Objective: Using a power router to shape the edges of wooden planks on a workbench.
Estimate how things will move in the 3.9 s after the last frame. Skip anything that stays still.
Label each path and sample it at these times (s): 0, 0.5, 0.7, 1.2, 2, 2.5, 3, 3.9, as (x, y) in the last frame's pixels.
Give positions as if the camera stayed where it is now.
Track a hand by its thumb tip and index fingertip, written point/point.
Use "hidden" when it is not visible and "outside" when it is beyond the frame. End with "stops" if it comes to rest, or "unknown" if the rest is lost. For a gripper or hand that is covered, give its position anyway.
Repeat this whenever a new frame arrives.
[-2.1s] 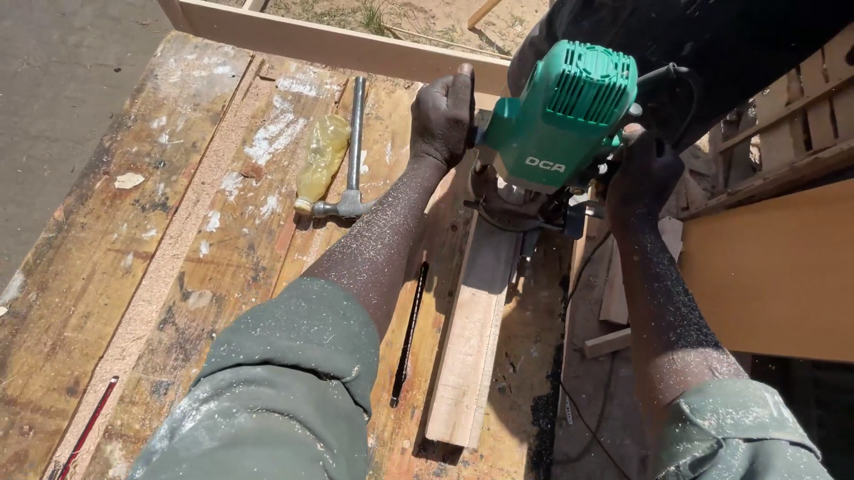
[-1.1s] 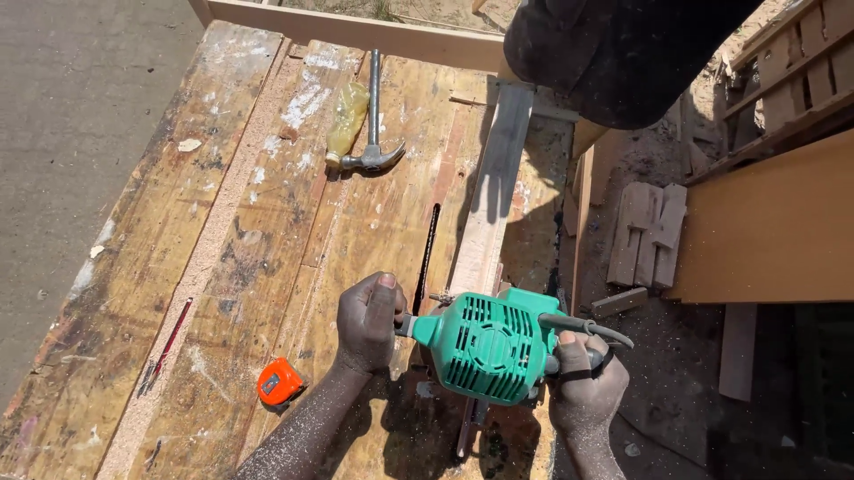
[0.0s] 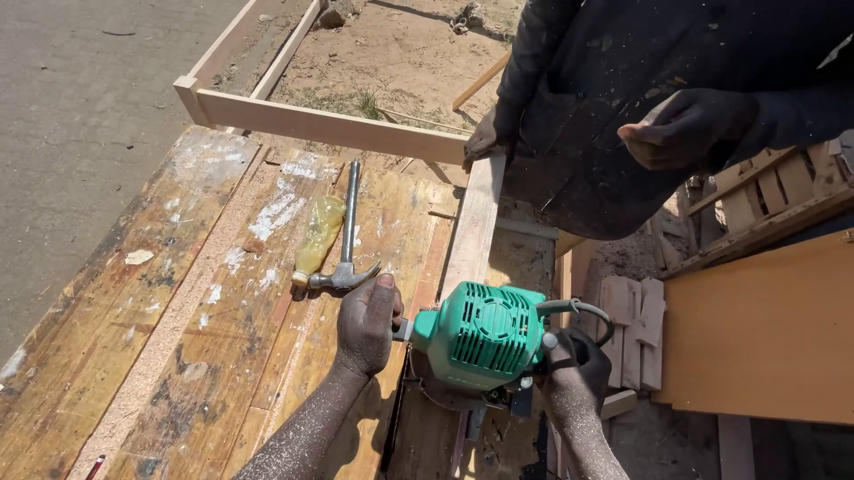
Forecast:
green DCA power router: (478, 340) (479, 415) outside outside outside (480, 317) (499, 174) (490, 258)
left hand: (386, 277)/(394, 314) (372, 346)/(384, 388) (350, 418)/(360, 463) (332, 479)/outside (339, 432)/(354, 469) (389, 255)/(401, 295) (430, 129)/(438, 162) (408, 200)/(418, 237)
right hand: (546, 336)/(543, 335) (559, 402)/(579, 446) (560, 458)/outside outside outside (556, 312)/(545, 334) (554, 162)/(554, 175) (565, 252)/(559, 278)

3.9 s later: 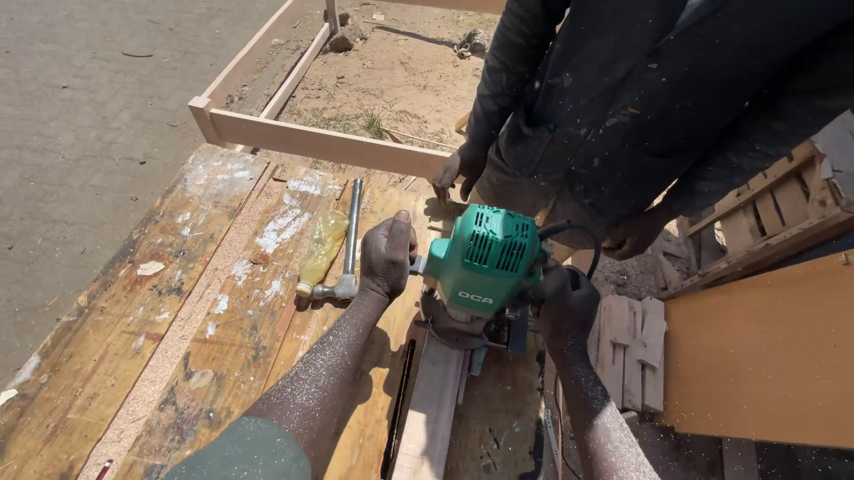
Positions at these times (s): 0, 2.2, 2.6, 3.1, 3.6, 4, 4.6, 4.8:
green DCA power router: (483, 269) outside outside outside outside outside outside (468, 432)
left hand: (406, 213)/(415, 248) outside outside outside (352, 444)/outside (367, 426)/(376, 475) (369, 413)/(373, 451) (372, 367)/(387, 411)
right hand: (555, 265)/(549, 290) outside outside outside outside outside (557, 469)/outside (554, 419)/(550, 456)

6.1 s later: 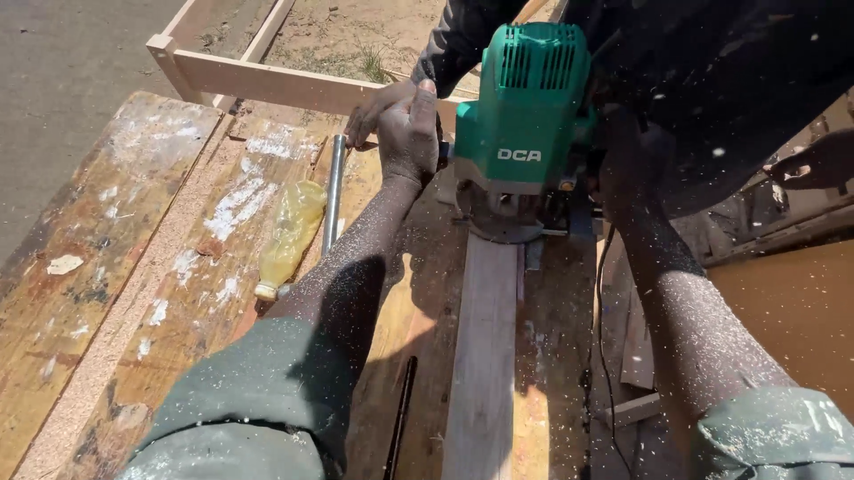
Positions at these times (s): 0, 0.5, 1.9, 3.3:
green DCA power router: (523, 131) (538, 123) outside (563, 154)
left hand: (427, 80)/(417, 131) (446, 64)/(431, 117) outside (467, 92)/(454, 140)
right hand: (610, 103)/(604, 129) (626, 107)/(624, 134) outside (647, 150)/(635, 191)

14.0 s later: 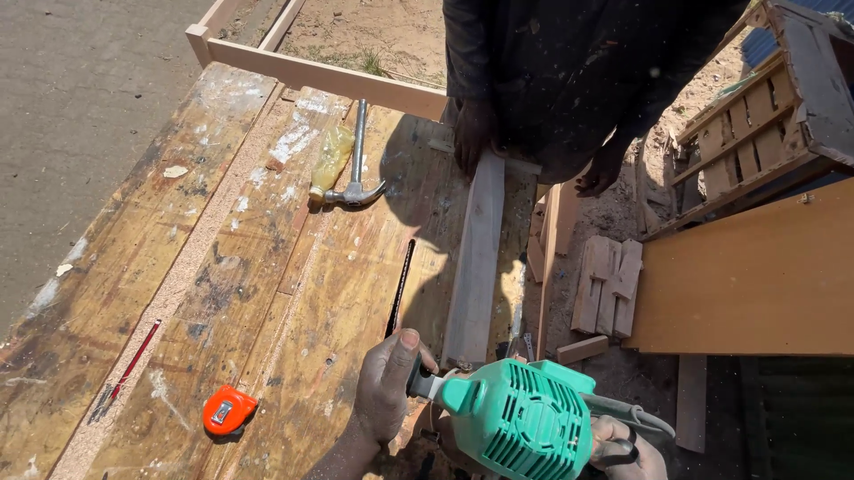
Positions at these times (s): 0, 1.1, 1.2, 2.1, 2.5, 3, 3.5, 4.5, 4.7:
green DCA power router: (518, 423) (502, 353) (496, 345) (482, 312) (496, 241) (517, 158) (518, 97) (500, 164) (471, 246)
left hand: (410, 333)/(431, 372) (402, 285)/(416, 327) (405, 279)/(416, 321) (406, 249)/(412, 285) (428, 182)/(436, 218) (457, 106)/(460, 142) (462, 56)/(467, 88) (441, 100)/(441, 138) (396, 178)/(399, 217)
right hand: (602, 436)/(586, 431) (571, 339)/(563, 369) (572, 329)/(566, 358) (552, 309)/(542, 332) (563, 232)/(551, 253) (573, 166)/(566, 179) (571, 91)/(562, 105) (558, 173)/(550, 193) (539, 245)/(530, 282)

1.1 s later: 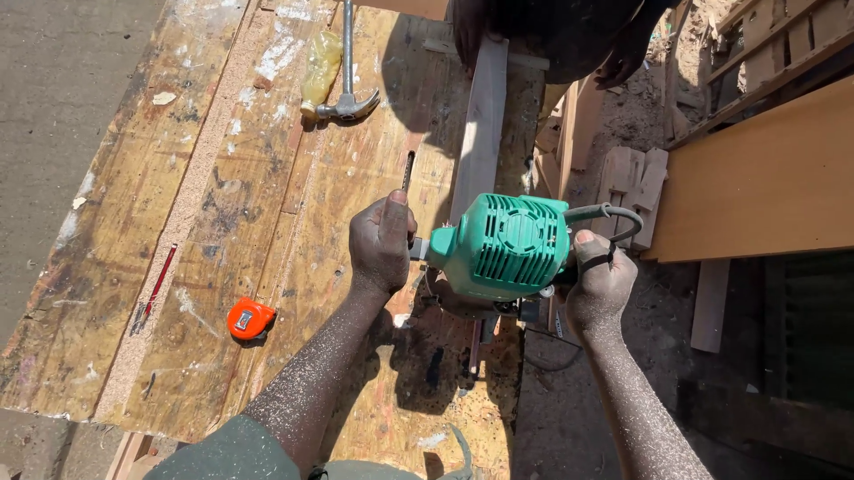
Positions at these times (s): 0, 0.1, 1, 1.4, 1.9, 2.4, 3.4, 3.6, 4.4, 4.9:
green DCA power router: (500, 251) (495, 244) (483, 217) (497, 144) (520, 52) outside (498, 55) (467, 146) (482, 249) (470, 235)
left hand: (393, 186)/(413, 230) (396, 181)/(412, 225) (399, 155)/(410, 194) (420, 82)/(432, 124) outside/(455, 38) outside outside/(431, 31) (382, 77)/(390, 122) (348, 299)/(375, 297) (383, 176)/(386, 214)
right hand: (574, 234)/(566, 266) (575, 225)/(569, 255) (557, 211)/(546, 235) (570, 129)/(557, 153) (584, 56)/(577, 74) outside (564, 60)/(555, 85) (540, 140)/(531, 179) (548, 218)/(540, 243) (540, 218)/(535, 243)

